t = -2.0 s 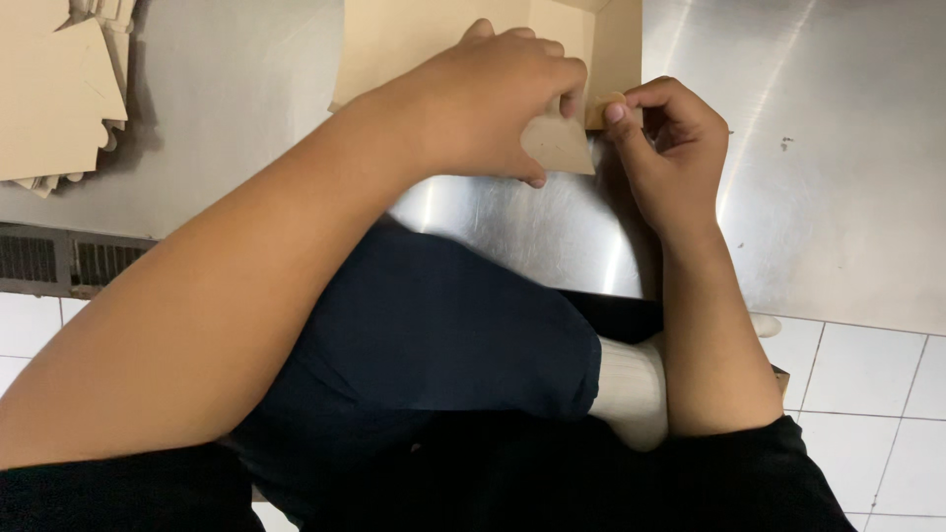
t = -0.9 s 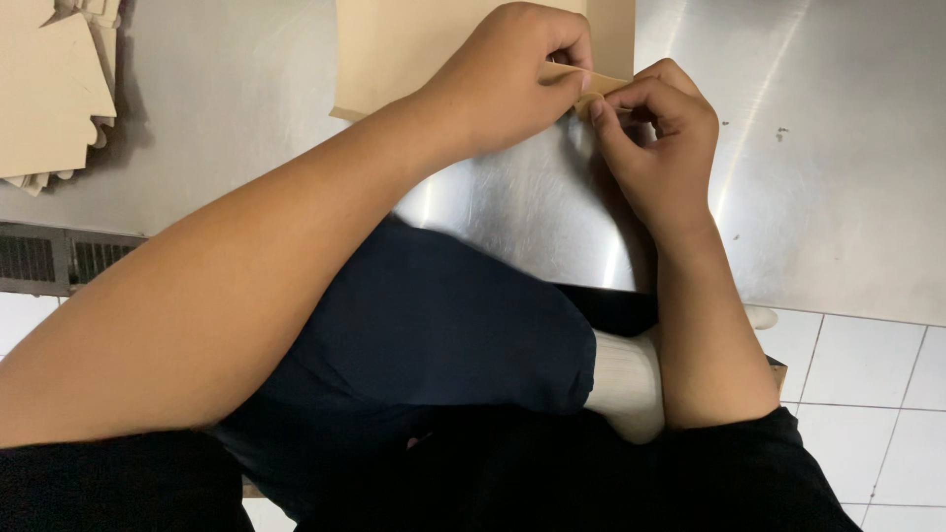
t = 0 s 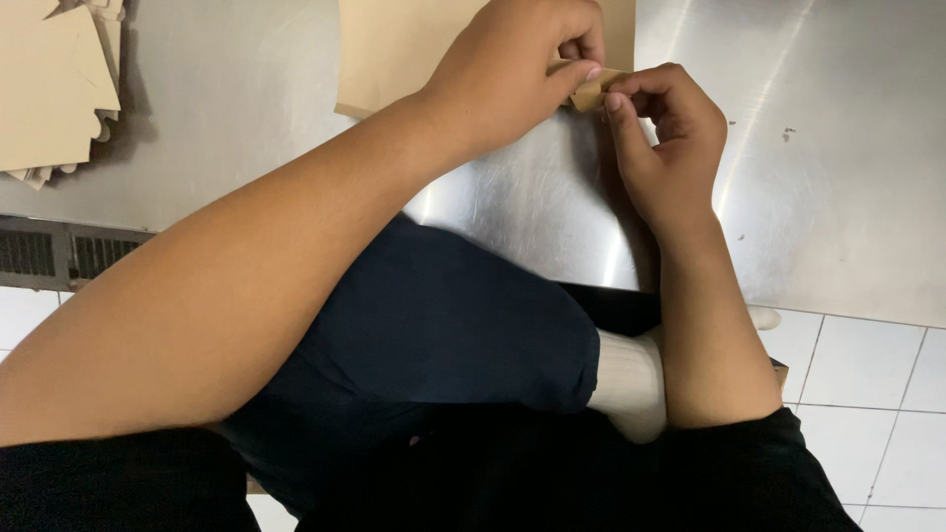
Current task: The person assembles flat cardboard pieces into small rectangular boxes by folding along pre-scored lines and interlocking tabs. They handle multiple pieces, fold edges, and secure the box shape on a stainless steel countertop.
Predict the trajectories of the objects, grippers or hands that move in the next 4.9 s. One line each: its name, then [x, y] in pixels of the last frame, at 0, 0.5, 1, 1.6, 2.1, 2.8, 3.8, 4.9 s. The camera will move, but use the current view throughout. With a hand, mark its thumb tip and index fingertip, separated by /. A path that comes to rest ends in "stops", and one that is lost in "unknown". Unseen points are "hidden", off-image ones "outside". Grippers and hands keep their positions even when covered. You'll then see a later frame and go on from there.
brown cardboard box blank: [476, 37] [477, 38] [472, 47] [471, 50] [496, 46] [555, 54] [563, 46] [551, 65]
left hand: [591, 67]/[589, 79] [597, 77]/[594, 91] [589, 125]/[577, 103] [599, 96]/[572, 100] [615, 21]/[605, 20] [625, 65]/[624, 60] [642, 82]/[608, 67] [649, 121]/[624, 63]
right hand: [614, 92]/[615, 99] [620, 88]/[620, 95] [607, 99]/[609, 102] [632, 99]/[659, 84] [574, 126]/[570, 99] [634, 84]/[640, 105] [654, 75]/[656, 85] [649, 81]/[665, 77]

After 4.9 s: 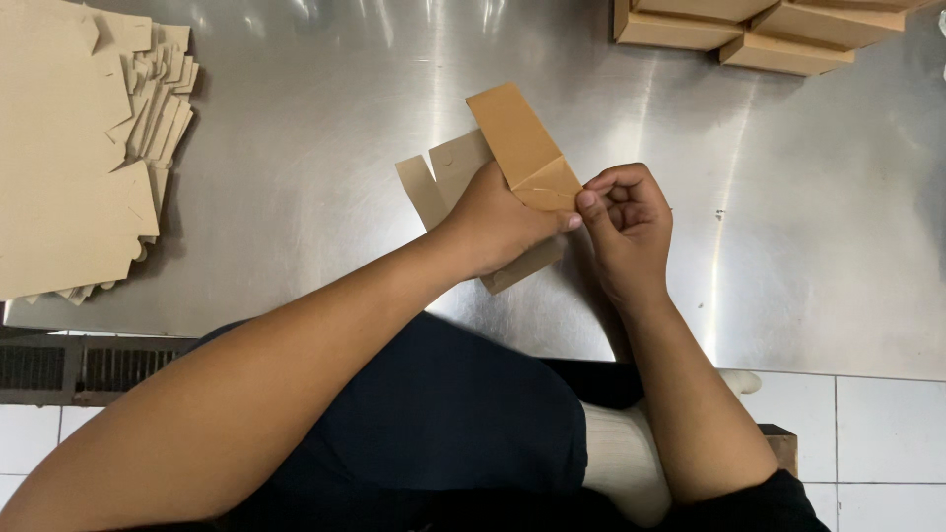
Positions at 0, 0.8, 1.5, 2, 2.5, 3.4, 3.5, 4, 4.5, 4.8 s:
brown cardboard box blank: [506, 180] [531, 191] [540, 174] [599, 154] [584, 154] [557, 144] [554, 144] [553, 150] [559, 152] [567, 157]
left hand: [588, 218]/[565, 175] [451, 243]/[481, 229] [416, 166]/[468, 194] [563, 216]/[555, 185] [541, 203]/[509, 213] [549, 192]/[536, 205] [548, 193]/[534, 205] [562, 183]/[554, 207] [568, 194]/[564, 215] [572, 201]/[563, 221]
right hand: [585, 187]/[598, 183] [611, 209]/[604, 160] [606, 210]/[592, 184] [594, 203]/[599, 205] [588, 200]/[581, 209] [555, 206]/[632, 133] [557, 207]/[615, 144] [580, 197]/[583, 181] [578, 199]/[577, 194] [580, 203]/[583, 209]

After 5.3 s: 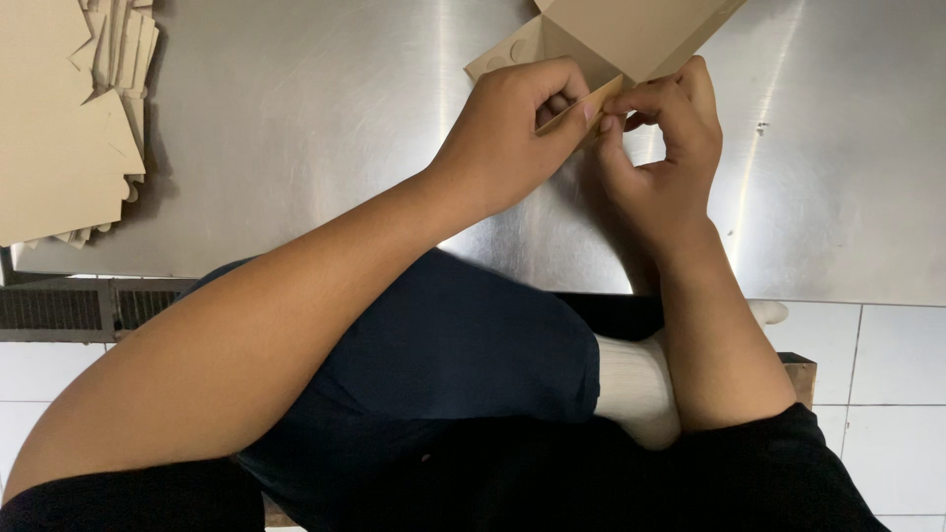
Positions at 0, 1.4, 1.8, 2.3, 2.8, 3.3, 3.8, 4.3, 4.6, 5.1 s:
brown cardboard box blank: [585, 56] [577, 54] [568, 48] [589, 60] [576, 64] [588, 69] [577, 83] [576, 88] [561, 89] [583, 78]
left hand: [595, 107]/[577, 135] [591, 83]/[586, 99] [589, 104]/[569, 121] [529, 128]/[534, 156] [531, 148]/[551, 169] [556, 131]/[551, 156] [572, 37]/[521, 105] [561, 19]/[512, 106] [536, 2]/[508, 91] [587, 106]/[511, 128]
right hand: [610, 116]/[610, 116] [589, 115]/[605, 112] [591, 109]/[609, 113] [583, 120]/[629, 75] [610, 109]/[640, 59] [652, 83]/[644, 64] [608, 117]/[607, 75] [600, 117]/[591, 79] [589, 122]/[585, 91] [609, 104]/[606, 78]

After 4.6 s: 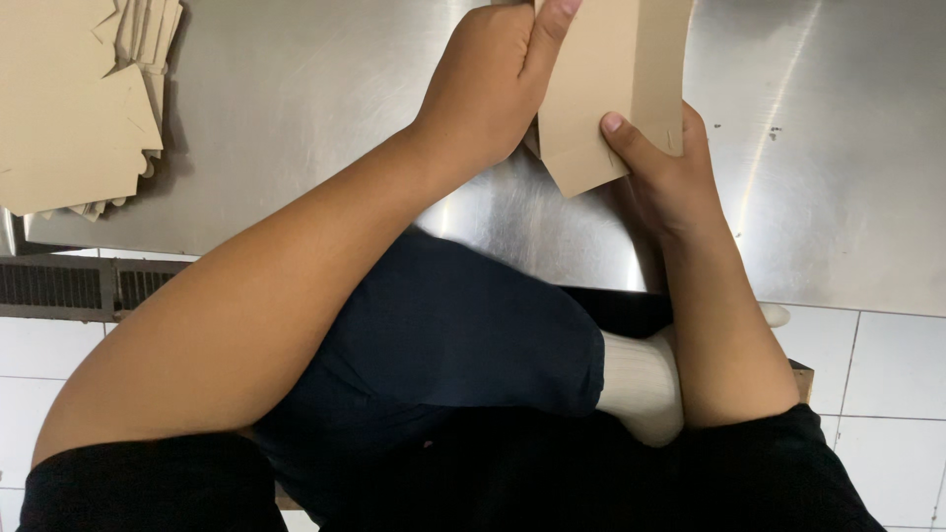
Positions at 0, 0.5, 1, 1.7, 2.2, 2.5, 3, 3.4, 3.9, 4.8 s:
brown cardboard box blank: [584, 81] [605, 73] [585, 66] [550, 92] [544, 86] [533, 83] [528, 78] [530, 70] [532, 78] [537, 78]
left hand: outside/[532, 81] [607, 100]/[532, 119] [565, 23]/[554, 50] [589, 60]/[608, 29] [560, 82]/[619, 29] [641, 93]/[591, 99] [595, 105]/[577, 121] [600, 96]/[583, 105] [619, 112]/[613, 120] [627, 113]/[615, 122]
right hand: [609, 116]/[605, 86] [629, 99]/[627, 74] [637, 92]/[642, 58] [633, 98]/[635, 63] [632, 100]/[635, 68] [628, 101]/[634, 86] [618, 110]/[647, 69] [625, 103]/[626, 107] [622, 106]/[628, 117] [626, 105]/[633, 122]

